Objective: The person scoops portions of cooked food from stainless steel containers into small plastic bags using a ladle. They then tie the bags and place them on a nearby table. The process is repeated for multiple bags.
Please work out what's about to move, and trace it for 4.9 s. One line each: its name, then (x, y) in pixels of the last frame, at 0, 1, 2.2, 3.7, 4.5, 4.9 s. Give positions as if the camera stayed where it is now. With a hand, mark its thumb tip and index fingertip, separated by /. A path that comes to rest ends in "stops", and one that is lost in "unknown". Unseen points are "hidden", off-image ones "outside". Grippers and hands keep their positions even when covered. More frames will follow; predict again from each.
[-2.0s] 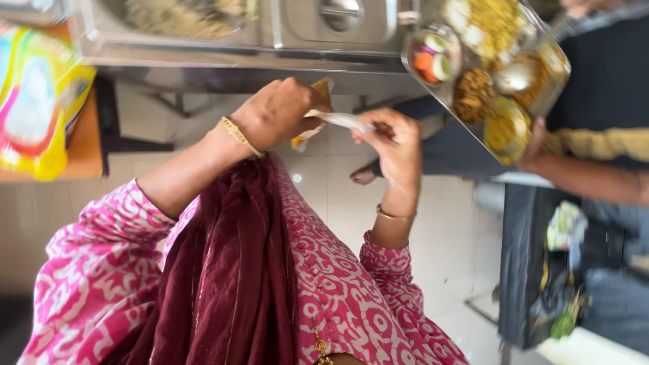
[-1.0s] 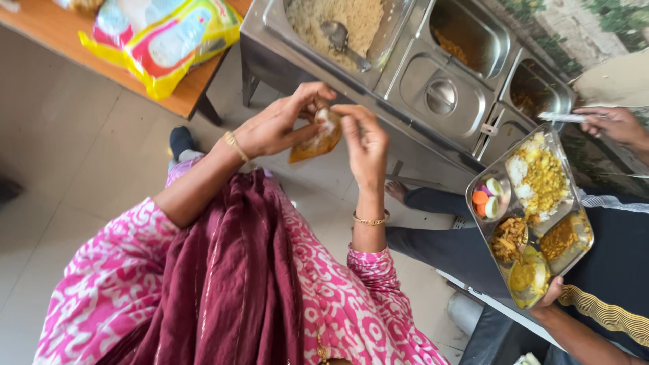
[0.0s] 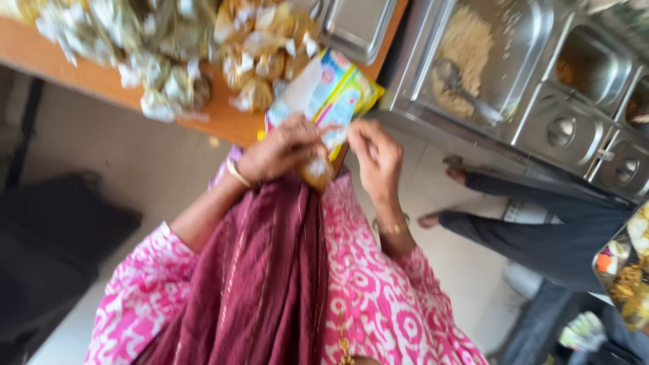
small plastic bag of yellow curry: (317, 170) (215, 76) hidden hidden hidden hidden
small clear plastic food bag: hidden (325, 91) (456, 223) (496, 233) (544, 150) (548, 65)
left hand: (317, 158)/(331, 135) (306, 82)/(297, 38) (445, 234)/(428, 227) (477, 233)/(499, 243) (526, 134)/(562, 138) (525, 54)/(560, 47)
right hand: (351, 137)/(349, 134) (346, 104)/(350, 98) (466, 233)/(480, 233) (503, 247)/(511, 243) (542, 179)/(546, 169) (547, 142)/(547, 133)

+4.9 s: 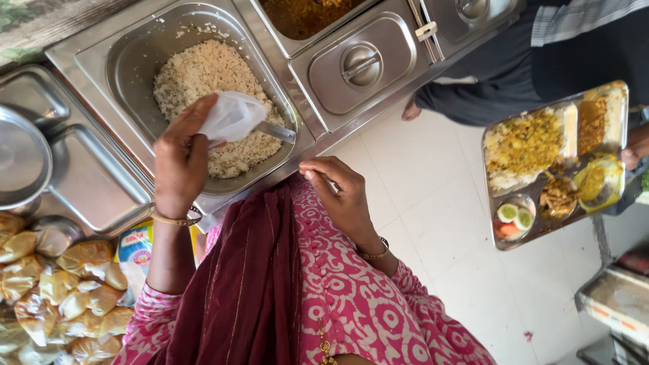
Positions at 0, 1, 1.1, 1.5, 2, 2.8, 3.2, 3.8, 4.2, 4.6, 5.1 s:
small clear plastic food bag: (232, 117) (233, 109) (233, 111) (235, 111) (234, 111) (237, 103) (247, 97) (249, 59) (244, 52) outside outside
long-handled steel ladle: hidden hidden hidden hidden hidden outside outside outside (308, 34) (355, 21) (386, 6)
left hand: (201, 137)/(217, 101) (220, 128)/(215, 92) (221, 130)/(216, 93) (222, 131)/(217, 94) (222, 132)/(218, 94) (232, 127)/(216, 90) (246, 124)/(226, 87) (246, 90)/(226, 54) (250, 83)/(215, 37) (254, 34)/outside (321, 15)/outside
right hand: (309, 174)/(302, 165) (286, 172)/(280, 160) (287, 171)/(281, 161) (286, 170)/(281, 160) (285, 171)/(278, 161) (339, 86)/(335, 80) outside outside (315, 39)/(309, 33) (420, 27)/(418, 20) (446, 55)/(446, 47)

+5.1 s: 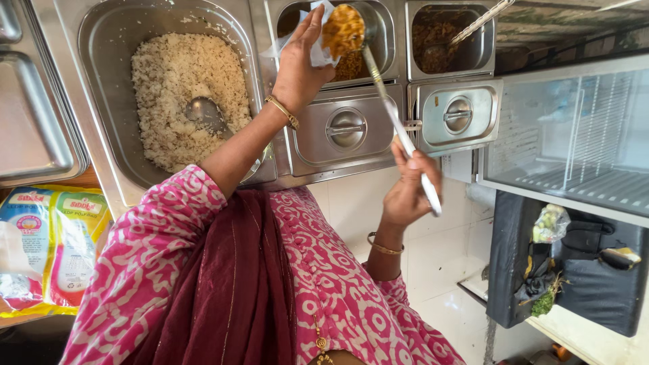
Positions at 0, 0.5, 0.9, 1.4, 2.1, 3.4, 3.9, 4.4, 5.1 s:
small clear plastic food bag: (312, 39) (298, 41) (310, 42) (318, 104) (293, 142) (172, 182) (140, 253) (84, 297) outside
long-handled steel ladle: (383, 96) (328, 102) (378, 81) (374, 61) (374, 61) (374, 61) (374, 61) (374, 61) hidden
left hand: (329, 68)/(318, 4) (304, 64)/(280, 1) (305, 67)/(292, 31) (286, 132)/(289, 117) (313, 198)/(277, 164) (204, 244)/(162, 256) (102, 319)/(58, 339) (27, 362)/outside (71, 289)/(33, 315)
right hand: (416, 161)/(418, 154) (341, 179)/(336, 176) (414, 96)/(412, 93) (328, 115)/(331, 99) (277, 178)/(279, 167) (197, 211)/(193, 209) (103, 309)/(75, 319) outside outside

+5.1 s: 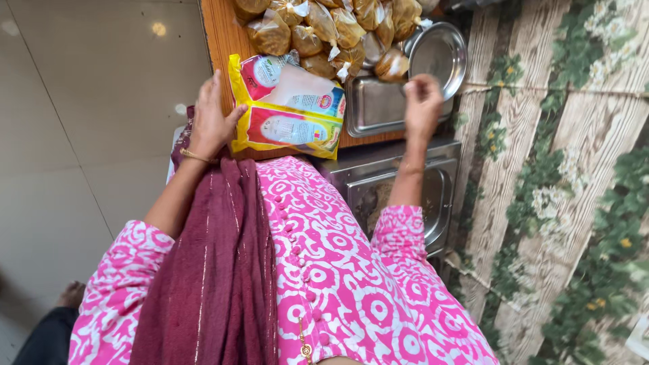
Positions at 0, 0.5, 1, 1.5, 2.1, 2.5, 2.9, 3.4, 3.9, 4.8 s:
knotted bag of brown curry: (406, 16) (404, 13) (424, 59) (424, 68) (427, 64) stops
knotted bag of yellow curry: (369, 12) (369, 12) (369, 12) (369, 12) (405, 29) (411, 39) (411, 39) (411, 39) (411, 39) hidden
knotted bag of orange curry: hidden hidden hidden hidden hidden (363, 2) (372, 8) (384, 18) outside (328, 0)
left hand: (248, 108)/(218, 68) (220, 135)/(216, 126) (211, 138)/(198, 111) (201, 150)/(182, 121) (198, 157)/(175, 129) (199, 155)/(178, 125) (175, 118)/(166, 84) (114, 60)/(114, 22) (94, 37)/outside (111, 40)/(120, 4)
right hand: (410, 80)/(415, 75) (414, 33)/(419, 25) (439, 47)/(442, 43) (444, 41)/(445, 42) (425, 35)/(424, 34) outside/(386, 4) outside/(390, 8) (362, 45)/(367, 43) outside/(381, 7) (379, 45)/(372, 52)

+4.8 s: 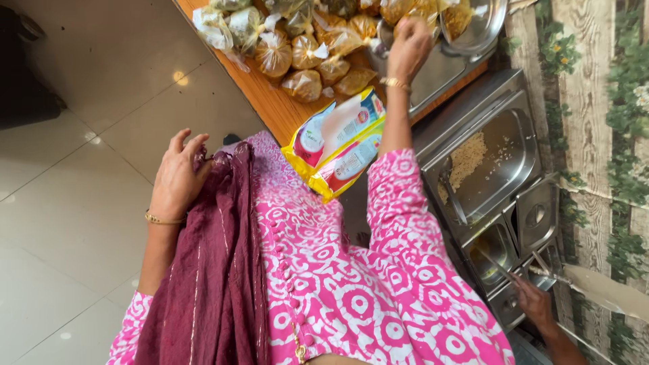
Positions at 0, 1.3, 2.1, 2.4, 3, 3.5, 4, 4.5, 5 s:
small clear plastic food bag: hidden hidden hidden (340, 116) (353, 140) (368, 159) (373, 186) (351, 228) (346, 261)
left hand: (211, 161)/(204, 133) (211, 169)/(206, 141) (211, 174)/(207, 146) (242, 164)/(249, 138) (343, 161)/(344, 139) (366, 191)/(359, 188) (356, 209)/(367, 207) (344, 217)/(351, 215) (330, 237)/(335, 240)
right hand: (397, 21)/(393, 30) (318, 74)/(328, 73) (321, 56)/(331, 48) (333, 137)/(338, 126) (364, 156)/(370, 149) (366, 185)/(382, 173) (372, 218)/(383, 218) (345, 236)/(360, 237) (366, 286)/(370, 280)

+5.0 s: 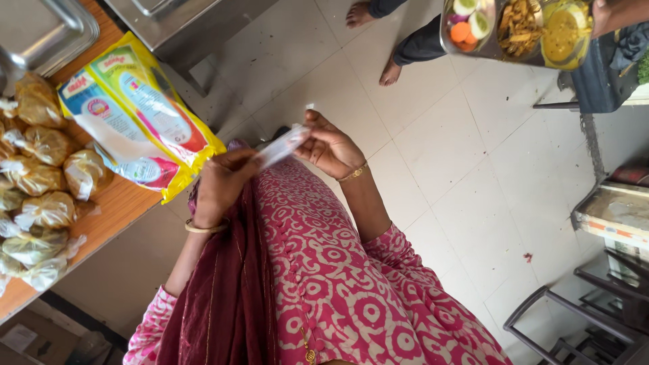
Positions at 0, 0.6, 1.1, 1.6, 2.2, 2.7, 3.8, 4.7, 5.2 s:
small clear plastic food bag: (282, 148) (277, 112) (291, 83) (307, 86) (292, 1) outside outside outside outside
left hand: (257, 162)/(262, 155) (267, 127)/(264, 109) (280, 108)/(297, 88) (329, 107)/(355, 87) (291, 31)/outside outside outside outside outside
right hand: (310, 129)/(308, 119) (305, 119)/(305, 112) (315, 103)/(316, 84) (321, 119)/(317, 117) (327, 18)/(320, 5) outside outside outside outside

